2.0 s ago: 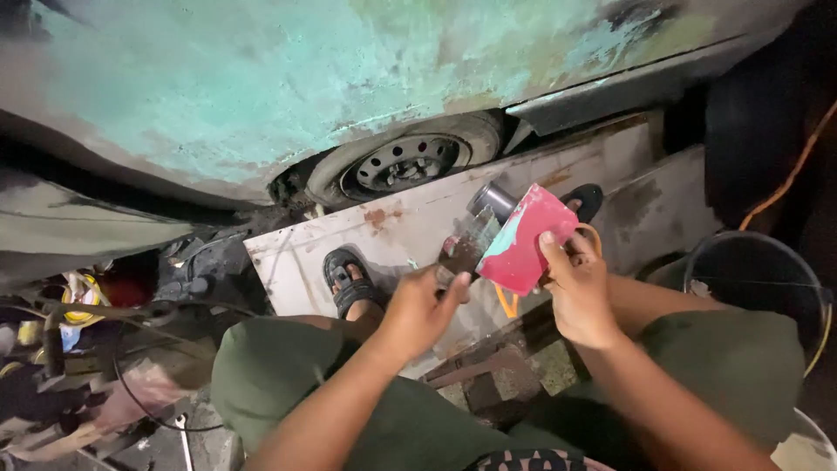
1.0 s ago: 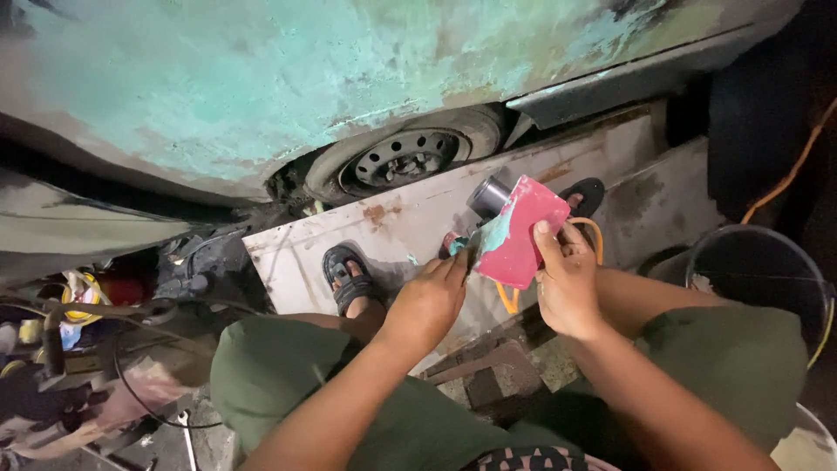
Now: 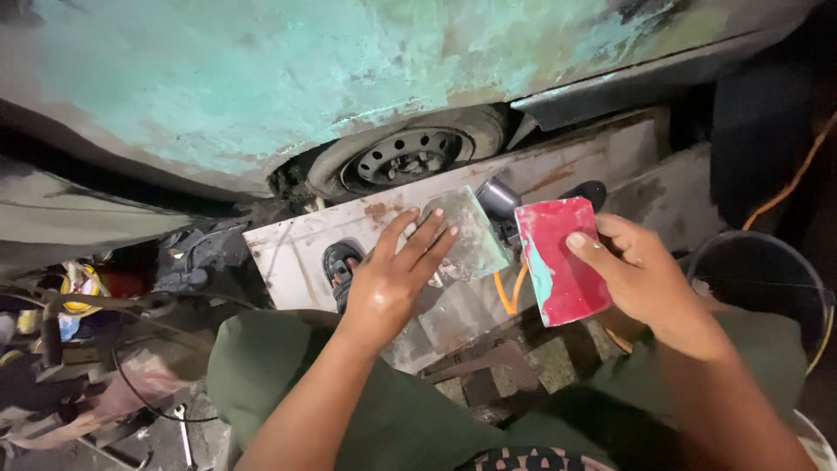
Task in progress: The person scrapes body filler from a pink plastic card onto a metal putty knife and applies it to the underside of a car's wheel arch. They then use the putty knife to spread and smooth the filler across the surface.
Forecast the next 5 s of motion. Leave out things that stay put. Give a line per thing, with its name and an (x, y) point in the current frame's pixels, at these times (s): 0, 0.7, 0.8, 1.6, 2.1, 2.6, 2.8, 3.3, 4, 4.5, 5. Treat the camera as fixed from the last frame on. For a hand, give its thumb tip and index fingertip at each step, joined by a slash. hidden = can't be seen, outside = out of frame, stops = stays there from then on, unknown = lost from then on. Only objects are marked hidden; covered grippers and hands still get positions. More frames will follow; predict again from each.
pink plastic card: (562, 260) (505, 294) (506, 304) (592, 222) (532, 266) (541, 267) (553, 262) (569, 245) (563, 232) (571, 275) (542, 283)
metal putty knife: (460, 238) (452, 230) (460, 234) (481, 265) (478, 264) (481, 265) (481, 256) (475, 250) (494, 251) (501, 275) (485, 280)
left hand: (394, 257)/(454, 232) (430, 253)/(451, 235) (430, 254)/(450, 233) (459, 272)/(451, 282) (478, 272)/(482, 260) (471, 279)/(470, 276) (475, 268)/(469, 268) (460, 275)/(452, 268) (468, 285)/(478, 264) (474, 287)/(479, 282) (472, 294)/(477, 285)
right hand: (574, 238)/(560, 237) (523, 269)/(516, 262) (540, 272)/(529, 262) (601, 246)/(603, 231) (552, 280)/(533, 255) (563, 289)/(545, 263) (558, 279)/(551, 261) (586, 260)/(587, 242) (575, 244)/(575, 230) (588, 318)/(571, 269) (538, 314)/(536, 286)

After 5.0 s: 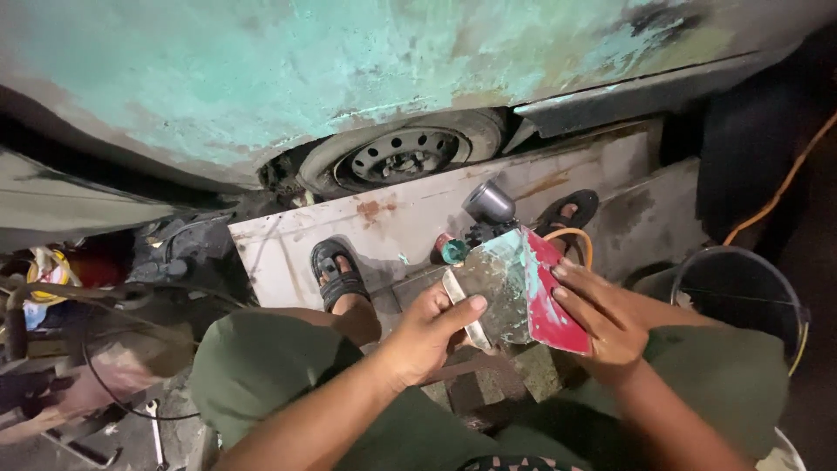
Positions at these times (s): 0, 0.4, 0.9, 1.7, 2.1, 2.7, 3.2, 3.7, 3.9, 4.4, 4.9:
pink plastic card: (553, 296) (560, 279) (592, 259) (574, 252) (582, 288) (613, 261) (558, 256) (557, 259) (573, 258) (559, 292) (593, 268)
metal putty knife: (490, 288) (502, 279) (490, 262) (495, 275) (496, 277) (472, 253) (505, 268) (503, 260) (495, 268) (490, 289) (472, 254)
left hand: (477, 302)/(480, 292) (480, 301)/(453, 317) (470, 293)/(461, 293) (470, 302)/(482, 289) (478, 280)/(478, 275) (449, 289)/(446, 290) (480, 306)/(497, 277) (465, 292)/(494, 266) (460, 295)/(480, 271) (476, 295)/(478, 289) (448, 287)/(446, 295)
right hand: (548, 328)/(547, 299) (571, 303)/(564, 280) (610, 273)/(608, 264) (590, 261)/(587, 248) (592, 301)/(586, 280) (623, 281)/(628, 282) (575, 274)/(577, 264) (571, 274)/(569, 265) (586, 269)/(585, 253) (574, 323)/(559, 293) (597, 287)/(598, 270)

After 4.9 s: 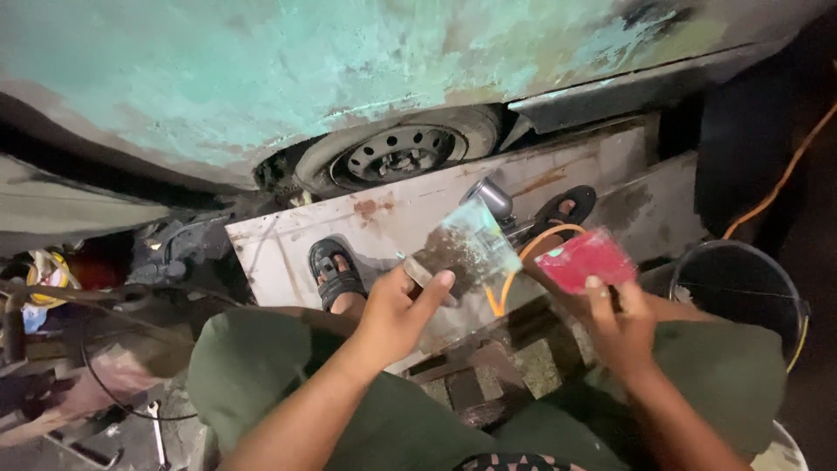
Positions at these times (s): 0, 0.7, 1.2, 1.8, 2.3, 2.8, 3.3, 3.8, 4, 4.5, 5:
pink plastic card: (586, 262) (549, 252) (604, 258) (557, 281) (553, 255) (558, 253) (570, 276) (573, 266) (577, 257) (547, 252) (570, 248)
metal putty knife: (464, 250) (495, 255) (474, 269) (472, 262) (507, 263) (487, 261) (490, 286) (484, 270) (485, 259) (494, 259) (477, 256)
left hand: (441, 283)/(439, 291) (455, 286)/(489, 257) (462, 289)/(454, 289) (447, 279)/(452, 270) (473, 300)/(497, 269) (448, 282)/(467, 269) (465, 291)/(471, 285) (454, 285)/(455, 277) (469, 283)/(461, 264) (461, 291)/(489, 262) (460, 287)/(460, 271)
right hand: (590, 281)/(592, 264) (562, 265)/(567, 257) (606, 279)/(611, 264) (582, 325)/(567, 279) (559, 267)/(564, 264) (574, 261)/(572, 245) (582, 291)/(576, 271) (575, 281)/(577, 248) (592, 271)/(597, 263) (549, 258)/(553, 256) (585, 268)/(588, 250)

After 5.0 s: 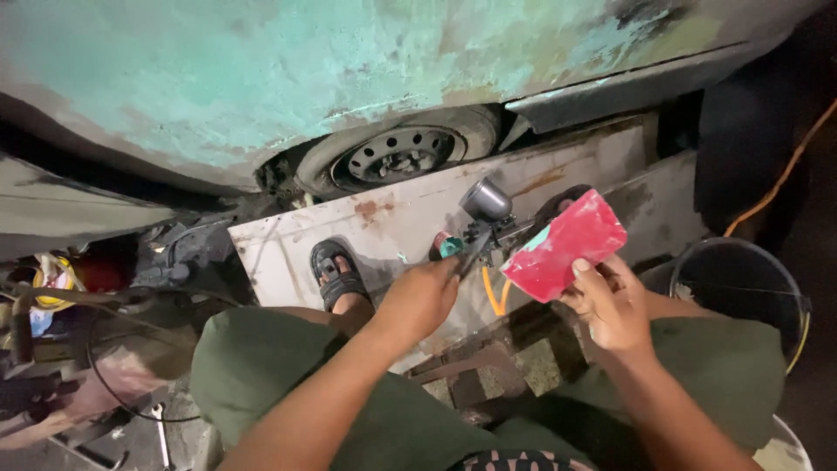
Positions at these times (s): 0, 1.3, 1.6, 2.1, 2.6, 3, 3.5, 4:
pink plastic card: (565, 245) (541, 253) (541, 251) (557, 270) (565, 275) (543, 258) (566, 236) (544, 280)
metal putty knife: (473, 254) (496, 254) (492, 254) (495, 285) (484, 261) (511, 256) (484, 257) (478, 271)
left hand: (457, 285)/(458, 269) (469, 288)/(481, 260) (472, 288)/(483, 258) (491, 297)/(486, 299) (461, 279)/(456, 285) (482, 288)/(501, 259) (461, 286)/(463, 268) (460, 283)/(462, 276)
right hand: (580, 264)/(583, 247) (550, 266)/(559, 248) (540, 260)/(545, 242) (581, 289)/(562, 264) (579, 286)/(576, 276) (552, 268)/(554, 261) (578, 247)/(580, 229) (578, 320)/(549, 287)

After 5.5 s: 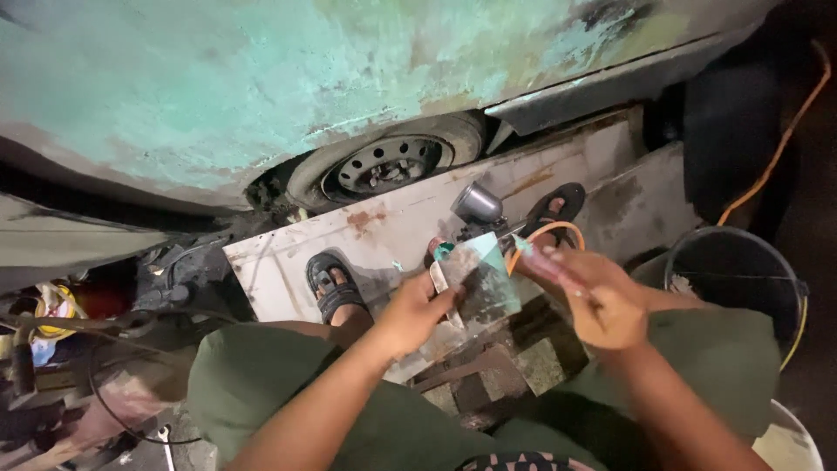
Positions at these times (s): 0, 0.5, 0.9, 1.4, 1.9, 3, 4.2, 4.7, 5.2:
pink plastic card: (547, 266) (549, 279) (546, 262) (559, 252) (556, 254) (551, 260) (548, 268) stops
metal putty knife: (475, 279) (452, 251) (410, 192) (422, 135) (438, 110) (441, 152) (487, 128) (394, 118) (380, 153)
left hand: (460, 292)/(468, 287) (431, 270)/(435, 262) (397, 195)/(378, 210) (413, 136)/(412, 150) (432, 118)/(430, 131) (438, 156)/(429, 172) (489, 131)/(477, 152) (373, 111)/(372, 120) (376, 156)/(376, 170)
right hand: (558, 276)/(551, 268) (564, 294)/(558, 279) (558, 276)/(560, 267) (570, 266)/(571, 259) (565, 269)/(567, 262) (558, 270)/(558, 265) (554, 273)/(556, 268) (549, 284)/(554, 274) (552, 273)/(550, 273)

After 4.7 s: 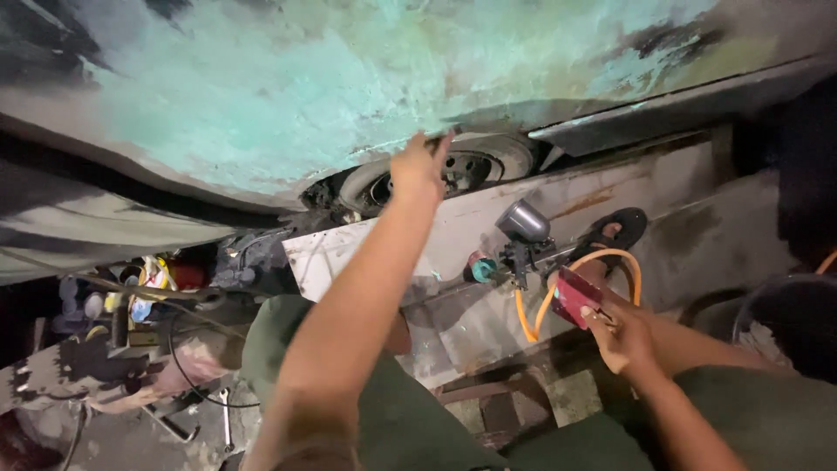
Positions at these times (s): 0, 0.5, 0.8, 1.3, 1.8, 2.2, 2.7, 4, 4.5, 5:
pink plastic card: (577, 298) (576, 297) (575, 298) (573, 300) (578, 300) (576, 299) (571, 301) (558, 299) (547, 308) (539, 310)
metal putty knife: (432, 139) (410, 174) (423, 144) (421, 172) (395, 167) (381, 145) (356, 184) (472, 297) (482, 311) (486, 319)
left hand: (410, 132)/(412, 139) (403, 179)/(407, 188) (441, 157)/(417, 138) (416, 173)/(412, 186) (391, 179)/(401, 176) (360, 142)/(366, 152) (353, 187)/(357, 195) (452, 331)/(443, 349) (460, 353)/(453, 326) (471, 359)/(467, 340)
right hand: (579, 317)/(587, 307) (582, 306)/(582, 306) (579, 314)/(589, 307) (579, 311)/(591, 302) (588, 312)/(588, 324) (580, 316)/(586, 316) (572, 319)/(575, 310) (571, 319)/(567, 301) (557, 323)/(551, 310) (552, 323)/(546, 310)

